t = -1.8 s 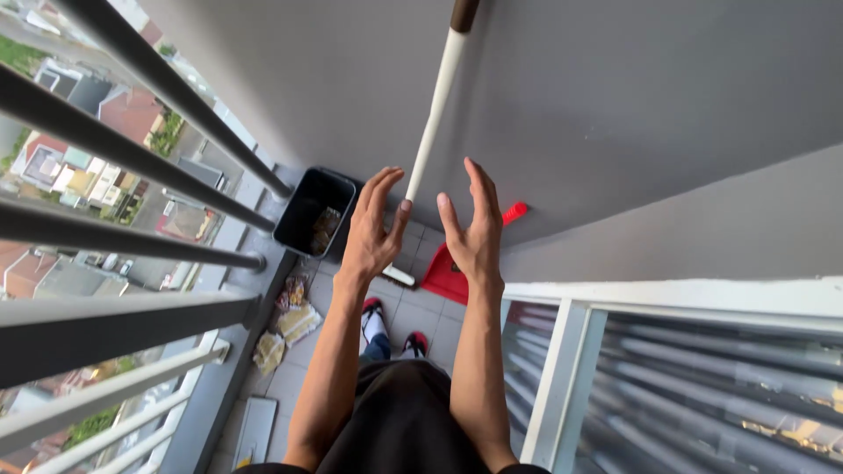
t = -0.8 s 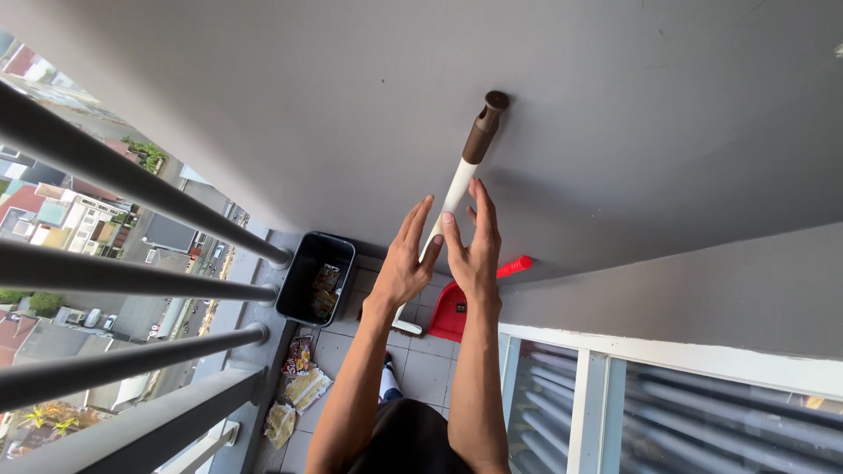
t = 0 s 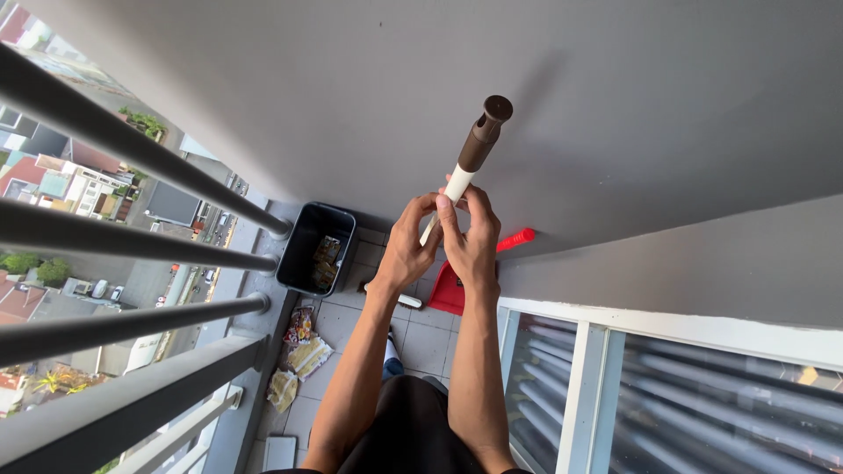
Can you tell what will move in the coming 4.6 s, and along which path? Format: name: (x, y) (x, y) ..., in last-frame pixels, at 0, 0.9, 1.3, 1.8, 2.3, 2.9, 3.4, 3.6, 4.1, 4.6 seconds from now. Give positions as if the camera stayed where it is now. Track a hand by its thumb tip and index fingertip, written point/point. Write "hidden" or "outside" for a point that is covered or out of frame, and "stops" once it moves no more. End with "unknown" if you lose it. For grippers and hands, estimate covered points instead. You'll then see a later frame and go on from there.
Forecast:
white broom with brown grip: (437, 220) (431, 347) (420, 435) outside outside outside outside outside outside outside
left hand: (446, 222)/(442, 196) (448, 356)/(445, 321) (452, 446)/(436, 422) outside outside outside outside outside outside outside
right hand: (442, 198)/(450, 177) (426, 386)/(440, 362) outside outside outside outside outside outside outside outside

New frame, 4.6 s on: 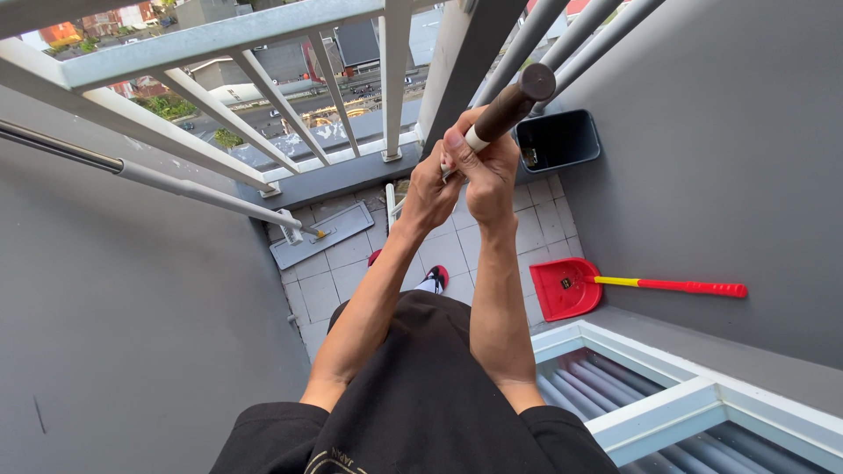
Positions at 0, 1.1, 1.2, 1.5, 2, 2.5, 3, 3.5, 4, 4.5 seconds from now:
white broom with brown grip: (444, 171) (535, 182) (539, 181) (549, 186) (573, 192) (593, 183) (574, 163) (559, 165) (579, 196) (602, 231)
colorful red snack wrapper: (460, 173) (460, 173) (460, 173) (460, 173) (460, 173) (460, 173) (460, 173) (460, 173) (555, 125) (603, 176)
flat yellow and white wrapper: (421, 194) (421, 194) (421, 194) (421, 194) hidden hidden hidden hidden hidden (531, 211)
left hand: (467, 165)/(460, 156) (549, 187)/(547, 173) (553, 189)/(549, 176) (563, 193)/(560, 180) (591, 205)/(589, 184) (601, 201)/(605, 180) (577, 185)/(591, 168) (569, 187)/(573, 176) (585, 219)/(583, 208) (609, 250)/(608, 240)
right hand: (451, 135)/(456, 133) (573, 145)/(573, 153) (578, 148)/(579, 156) (590, 153)/(592, 159) (629, 159)/(624, 168) (663, 149)/(654, 160) (628, 132)/(622, 139) (611, 135)/(606, 143) (641, 172)/(636, 180) (671, 216)/(662, 222)

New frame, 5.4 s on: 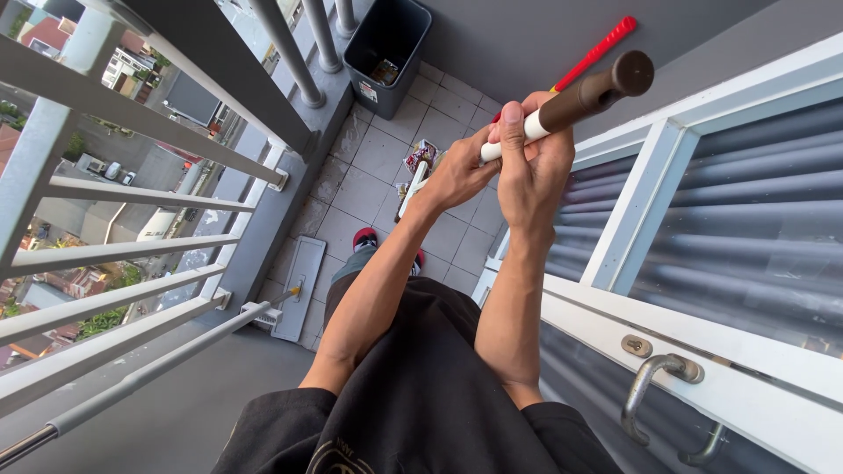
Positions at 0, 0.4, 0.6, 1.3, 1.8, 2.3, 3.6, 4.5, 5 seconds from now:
white broom with brown grip: (486, 153) (463, 148) (439, 138) (401, 118) (440, 113) (491, 133) (564, 158) (500, 142) (425, 138)
colorful red snack wrapper: (421, 155) (445, 177) stops
crumpled yellow wrapper: (403, 191) (399, 187) (397, 185) (391, 178) (391, 178) (404, 178) hidden (448, 214) (448, 214)
left hand: (508, 160)/(511, 133) (493, 156)/(488, 140) (469, 150)/(465, 134) (428, 130)/(428, 118) (471, 123)/(452, 121) (515, 140)/(494, 136) (581, 165)/(568, 163) (517, 148)/(509, 135) (450, 141)/(440, 130)
right hand: (509, 111)/(513, 110) (491, 101)/(493, 109) (464, 89)/(467, 94) (408, 72)/(412, 70) (485, 60)/(494, 56) (552, 89)/(560, 86) (637, 121)/(641, 120) (557, 101)/(566, 101) (464, 99)/(475, 96)

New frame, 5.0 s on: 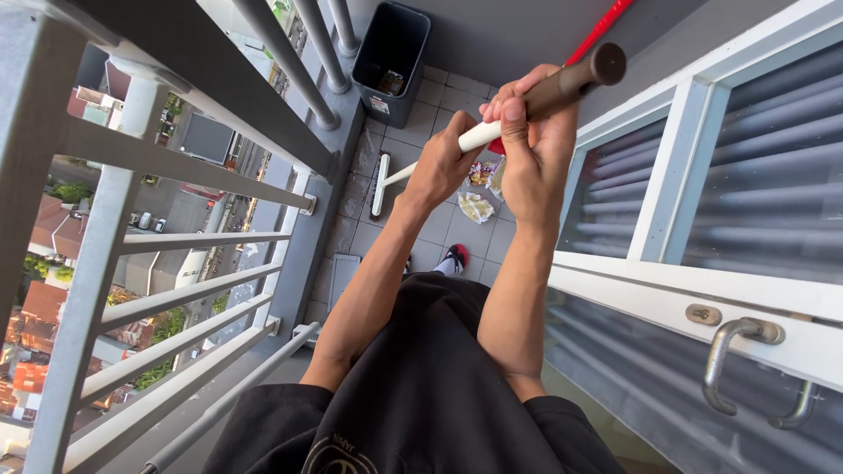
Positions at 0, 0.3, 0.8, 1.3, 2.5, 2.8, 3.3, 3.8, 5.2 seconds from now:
white broom with brown grip: (465, 142) (439, 147) (445, 152) (451, 160) (473, 183) (476, 175) (480, 165) (520, 167) (584, 143)
colorful red snack wrapper: (481, 172) (481, 172) (481, 172) (481, 172) (481, 172) (481, 172) (481, 172) hidden (518, 168)
left hand: (485, 140)/(473, 131) (464, 145)/(452, 136) (474, 150)/(464, 145) (486, 158)/(477, 151) (501, 181)/(492, 168) (498, 173)/(486, 159) (495, 162)/(484, 152) (534, 163)/(525, 154) (598, 137)/(592, 146)
right hand: (510, 98)/(518, 93) (473, 104)/(485, 94) (468, 105)/(478, 110) (470, 115)/(487, 112) (502, 151)/(515, 149) (522, 139)/(534, 143) (524, 121)/(539, 116) (574, 122)/(589, 121) (633, 88)/(648, 89)

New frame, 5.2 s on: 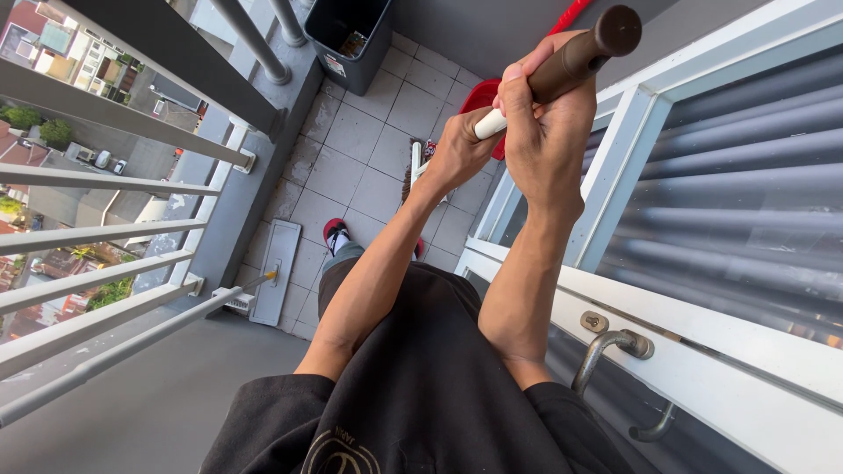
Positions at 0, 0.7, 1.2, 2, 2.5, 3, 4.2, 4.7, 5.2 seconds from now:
white broom with brown grip: (479, 129) (468, 121) (433, 118) (404, 99) (424, 84) (461, 83) (519, 91) (536, 96) (528, 93)
colorful red snack wrapper: (429, 149) hidden hidden hidden (441, 129) hidden hidden hidden hidden
left hand: (508, 127)/(503, 137) (503, 127)/(498, 130) (471, 126)/(465, 129) (434, 108)/(436, 111) (447, 92)/(440, 106) (480, 95)/(476, 106) (537, 101)/(529, 112) (547, 109)/(539, 115) (537, 106)/(531, 115)
right hand: (508, 69)/(523, 73) (476, 59)/(488, 60) (430, 56)/(442, 65) (429, 32)/(448, 39) (465, 17)/(479, 19) (513, 12)/(527, 18) (571, 15)/(583, 24) (603, 22)/(621, 27) (594, 30)/(624, 20)

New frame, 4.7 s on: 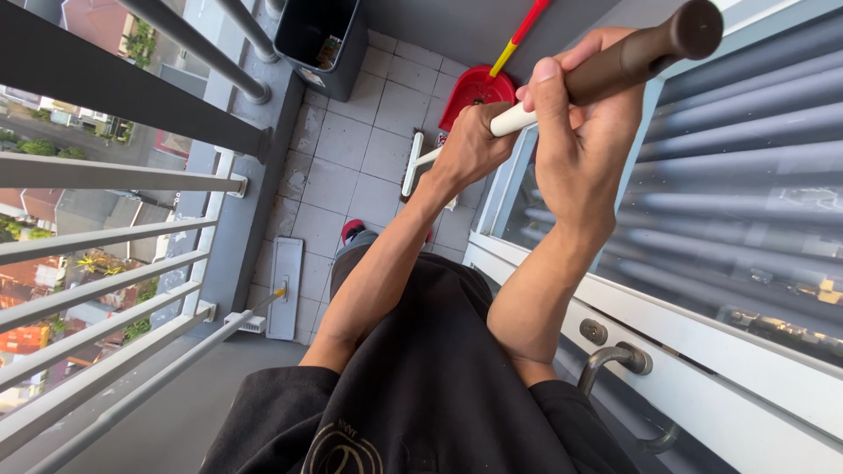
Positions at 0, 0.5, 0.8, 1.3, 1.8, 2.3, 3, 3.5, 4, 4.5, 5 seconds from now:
white broom with brown grip: (497, 126) (488, 124) (483, 122) (477, 121) (498, 123) (505, 125) (483, 119) (450, 112) (474, 121) (475, 123) (485, 130)
left hand: (518, 126)/(511, 132) (507, 124)/(502, 133) (491, 126)/(491, 131) (491, 124)/(489, 131) (518, 121)/(505, 136) (523, 124)/(516, 133) (501, 133)/(494, 135) (493, 129)/(505, 92) (515, 134)/(520, 125) (498, 136)/(513, 122) (505, 140)/(515, 131)
right hand: (544, 65)/(565, 69) (537, 72)/(569, 59) (548, 72)/(574, 74) (538, 71)/(556, 72) (561, 69)/(583, 73) (559, 70)/(579, 76) (521, 67)/(542, 58) (463, 76)/(487, 48) (492, 139)/(518, 77) (486, 140)/(509, 98) (479, 127)/(502, 102)

